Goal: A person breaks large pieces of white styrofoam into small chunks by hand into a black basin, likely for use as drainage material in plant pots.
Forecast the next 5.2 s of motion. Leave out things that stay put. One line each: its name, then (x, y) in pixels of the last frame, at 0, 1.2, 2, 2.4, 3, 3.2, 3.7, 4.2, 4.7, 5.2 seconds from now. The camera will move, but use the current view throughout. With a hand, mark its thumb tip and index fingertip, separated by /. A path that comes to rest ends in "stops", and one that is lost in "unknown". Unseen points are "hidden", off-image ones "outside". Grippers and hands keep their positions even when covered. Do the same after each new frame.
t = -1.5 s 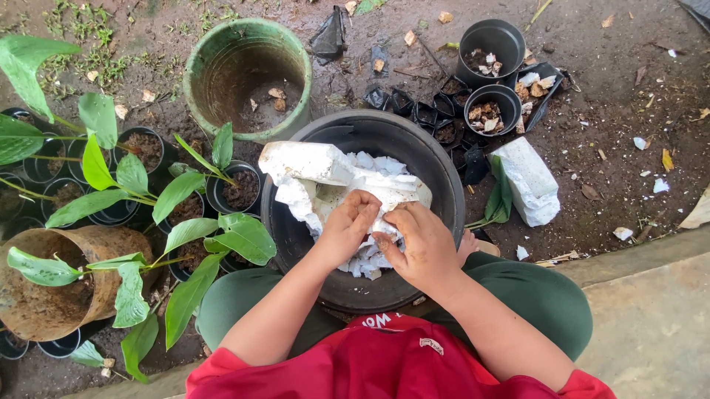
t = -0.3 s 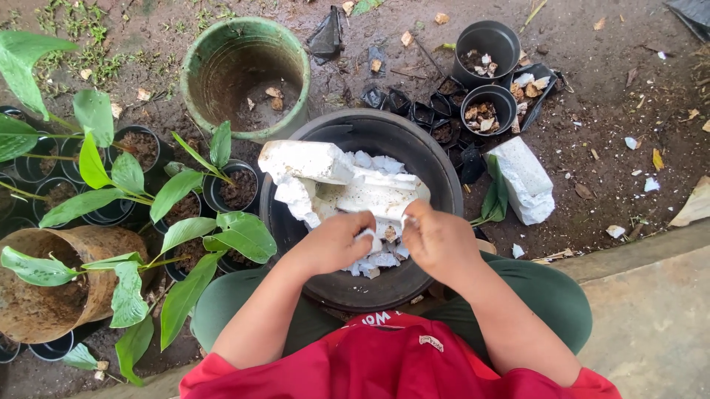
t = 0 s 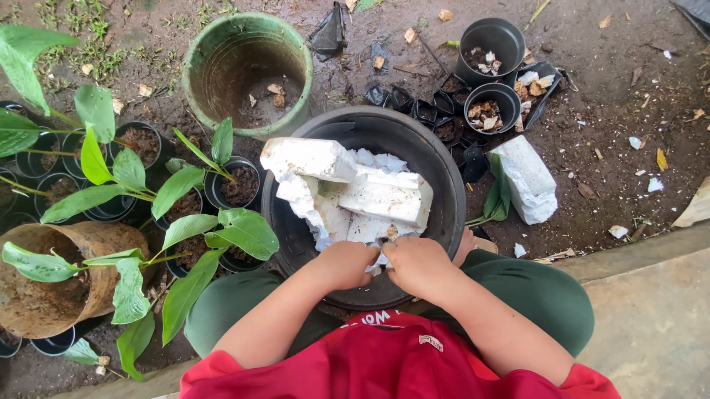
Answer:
large molded white styrofoam piece: (342, 185) (344, 184) (340, 203) (334, 214) (346, 209) (355, 190) (366, 128) (340, 147) (313, 163) (354, 200)
left hand: (370, 276)/(369, 264) (348, 191)/(336, 131) (346, 242)/(334, 213) (346, 258)/(338, 231) (352, 223)/(323, 179) (352, 215)/(324, 194) (367, 235)/(369, 239) (328, 220)/(298, 194) (311, 234)/(271, 205) (336, 259)/(304, 201)
right hand: (391, 268)/(392, 256) (402, 196)/(413, 159) (398, 223)/(408, 205) (402, 222)/(413, 209) (406, 223)/(418, 206) (420, 220)/(435, 204) (405, 197)/(420, 186) (376, 213)/(390, 207) (386, 218)/(412, 205) (389, 177)/(396, 145)

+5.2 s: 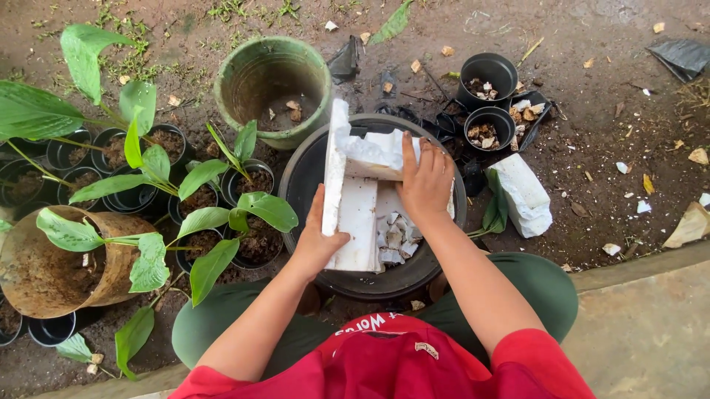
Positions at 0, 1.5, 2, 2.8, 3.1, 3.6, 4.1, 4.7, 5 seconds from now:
large molded white styrofoam piece: (368, 183) (360, 188) (361, 193) (376, 194) (376, 196) (381, 181) (371, 167) stops
small white styrofoam chunk: hidden hidden hidden hidden hidden (410, 118) (411, 180) (399, 192) hidden
left hand: (349, 235)/(322, 184) (334, 221)/(321, 179) (346, 196)/(318, 160) (362, 192)/(346, 157) (357, 203)/(356, 167) (341, 182)/(343, 145) (362, 173)/(355, 142) (403, 205)/(398, 188) (391, 195)/(391, 199)
right hand: (398, 171)/(407, 136) (387, 192)/(385, 146) (378, 196)/(375, 152) (342, 140)/(348, 150) (339, 137)/(358, 161) (413, 94)/(405, 107) (414, 170)/(415, 161) (394, 178)/(406, 184) (398, 182)/(401, 195)

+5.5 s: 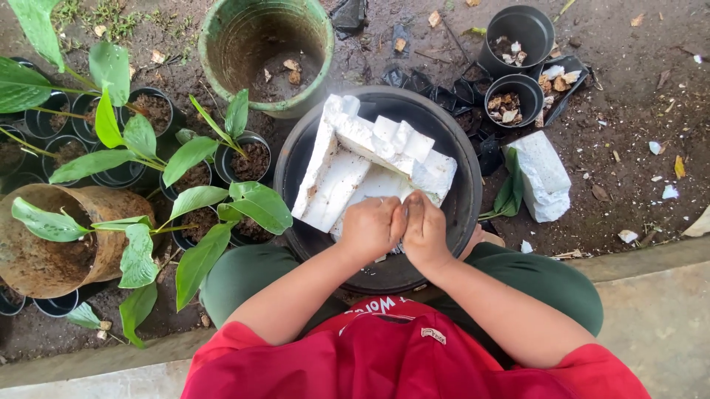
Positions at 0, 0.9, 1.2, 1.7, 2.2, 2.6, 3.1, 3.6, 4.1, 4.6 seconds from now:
large molded white styrofoam piece: (369, 162) (369, 162) (369, 162) (369, 165) (383, 158) (374, 169) (368, 147) (344, 124) (355, 172) (352, 181)
left hand: (402, 210)/(397, 212) (379, 242)/(366, 233) (367, 223)/(362, 208) (336, 172)/(315, 142) (284, 165)/(309, 151) (329, 193)/(307, 136) (320, 197)/(305, 143) (280, 170)/(258, 118) (273, 196)/(268, 157) (280, 199)/(278, 161)
right hand: (419, 195)/(407, 214) (388, 231)/(392, 234) (403, 212)/(407, 200) (407, 179)/(417, 161) (427, 169)/(430, 159) (410, 181)/(416, 188) (407, 173)/(429, 147) (421, 157)/(454, 116) (415, 177)/(452, 131) (408, 182)/(436, 155)

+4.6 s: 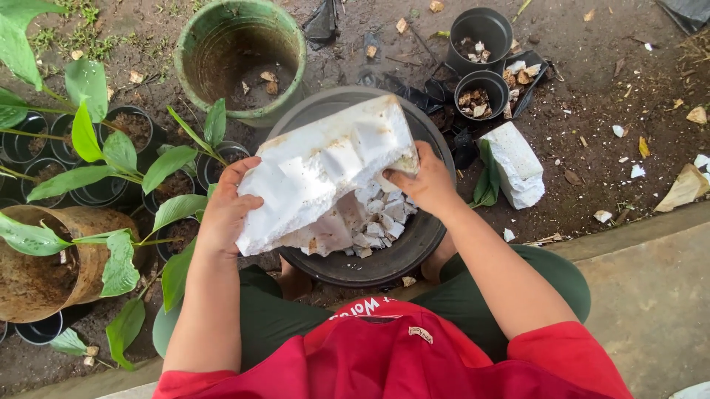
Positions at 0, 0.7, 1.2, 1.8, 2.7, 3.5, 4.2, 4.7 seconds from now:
large molded white styrofoam piece: (327, 175) (336, 175) (337, 165) (334, 161) (346, 175) (364, 131) (348, 159) (355, 145)
left hand: (260, 200)/(256, 164) (300, 202)/(285, 175) (291, 195)/(273, 161) (286, 199)/(275, 162) (285, 198)/(293, 166) (282, 177)/(270, 135) (309, 155)/(281, 128) (362, 157)/(330, 123)
right hand: (384, 176)/(409, 149) (392, 170)/(415, 144) (389, 168)/(415, 140) (431, 160)/(434, 118) (400, 183)/(406, 143) (439, 137)/(444, 106) (418, 170)/(420, 149) (345, 192)/(361, 142)

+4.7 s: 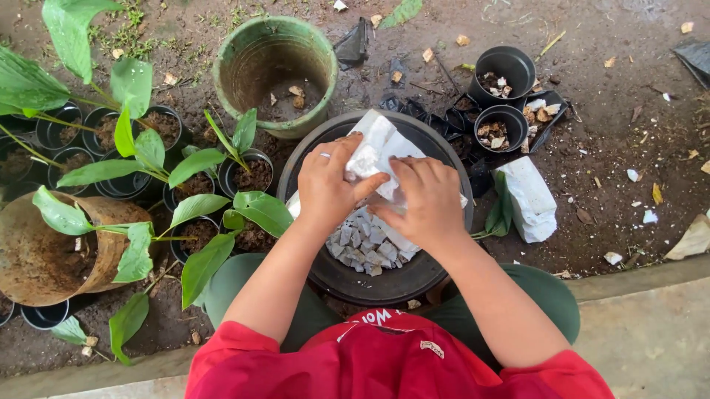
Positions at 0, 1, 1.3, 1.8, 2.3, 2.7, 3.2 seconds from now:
large molded white styrofoam piece: (383, 164) (377, 171) (381, 182) (385, 179) (385, 169) (399, 159) (389, 170)
left hand: (388, 176)/(361, 141) (378, 191)/(372, 151) (382, 195)/(380, 160) (383, 198)/(384, 163) (387, 193)/(387, 153) (350, 184)/(320, 133) (352, 190)/(294, 122)
right hand: (367, 207)/(389, 161) (386, 183)/(409, 173) (388, 187)/(412, 182) (387, 190)/(409, 187) (392, 187)/(416, 178) (432, 173)/(454, 181) (443, 171)/(453, 184)

